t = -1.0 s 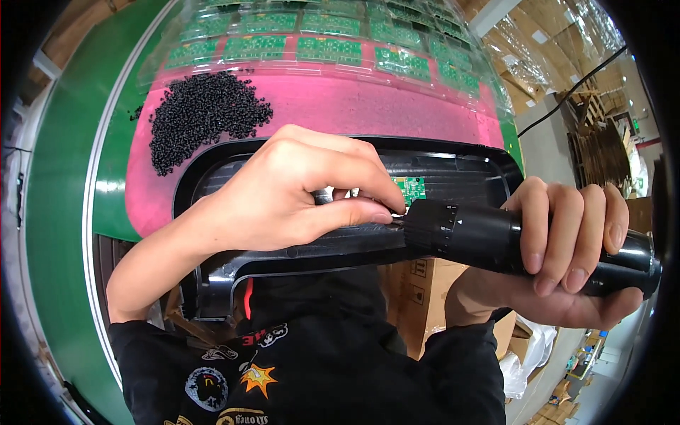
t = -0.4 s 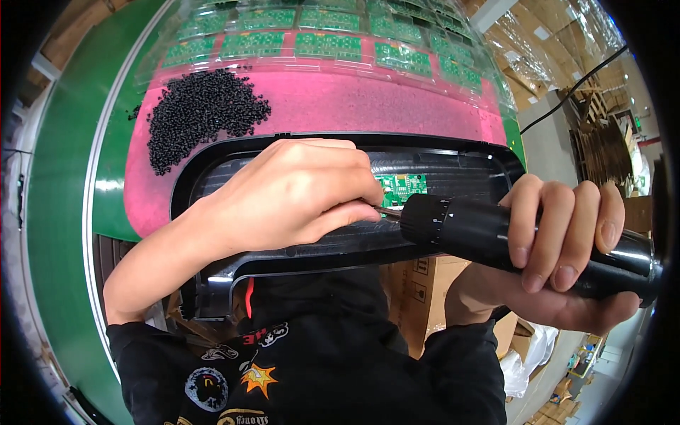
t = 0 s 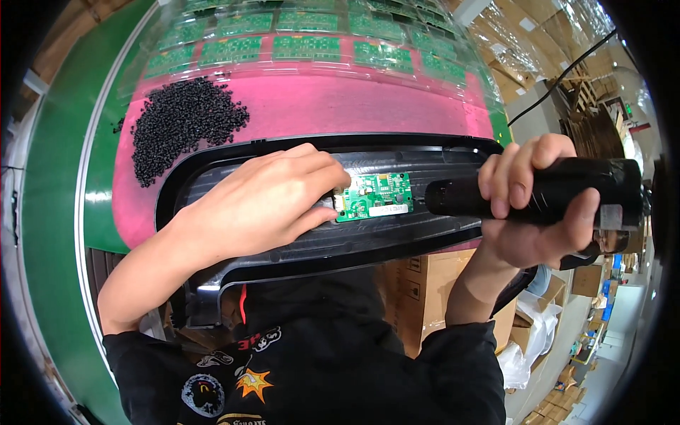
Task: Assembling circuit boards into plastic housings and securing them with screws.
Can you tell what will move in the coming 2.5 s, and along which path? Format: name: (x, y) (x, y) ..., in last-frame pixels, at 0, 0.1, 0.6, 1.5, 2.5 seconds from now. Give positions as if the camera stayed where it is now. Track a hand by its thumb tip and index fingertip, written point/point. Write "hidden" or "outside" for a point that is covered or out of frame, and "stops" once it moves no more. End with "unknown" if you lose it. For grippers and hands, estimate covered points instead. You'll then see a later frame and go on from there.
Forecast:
black electric screwdriver: (531, 193) (536, 191) (521, 183) (483, 90) hidden
black plastic housing with green circuit board: (340, 207) (344, 207) (340, 207) (324, 211) (75, 71)
left hand: (327, 216)/(340, 184) (326, 215)/(340, 186) (322, 219)/(341, 187) (180, 258)/(163, 267) (89, 321)/(79, 268)
right hand: (604, 202)/(544, 148) (596, 192)/(536, 144) (593, 190)/(524, 153) (531, 99)/(513, 91) unknown

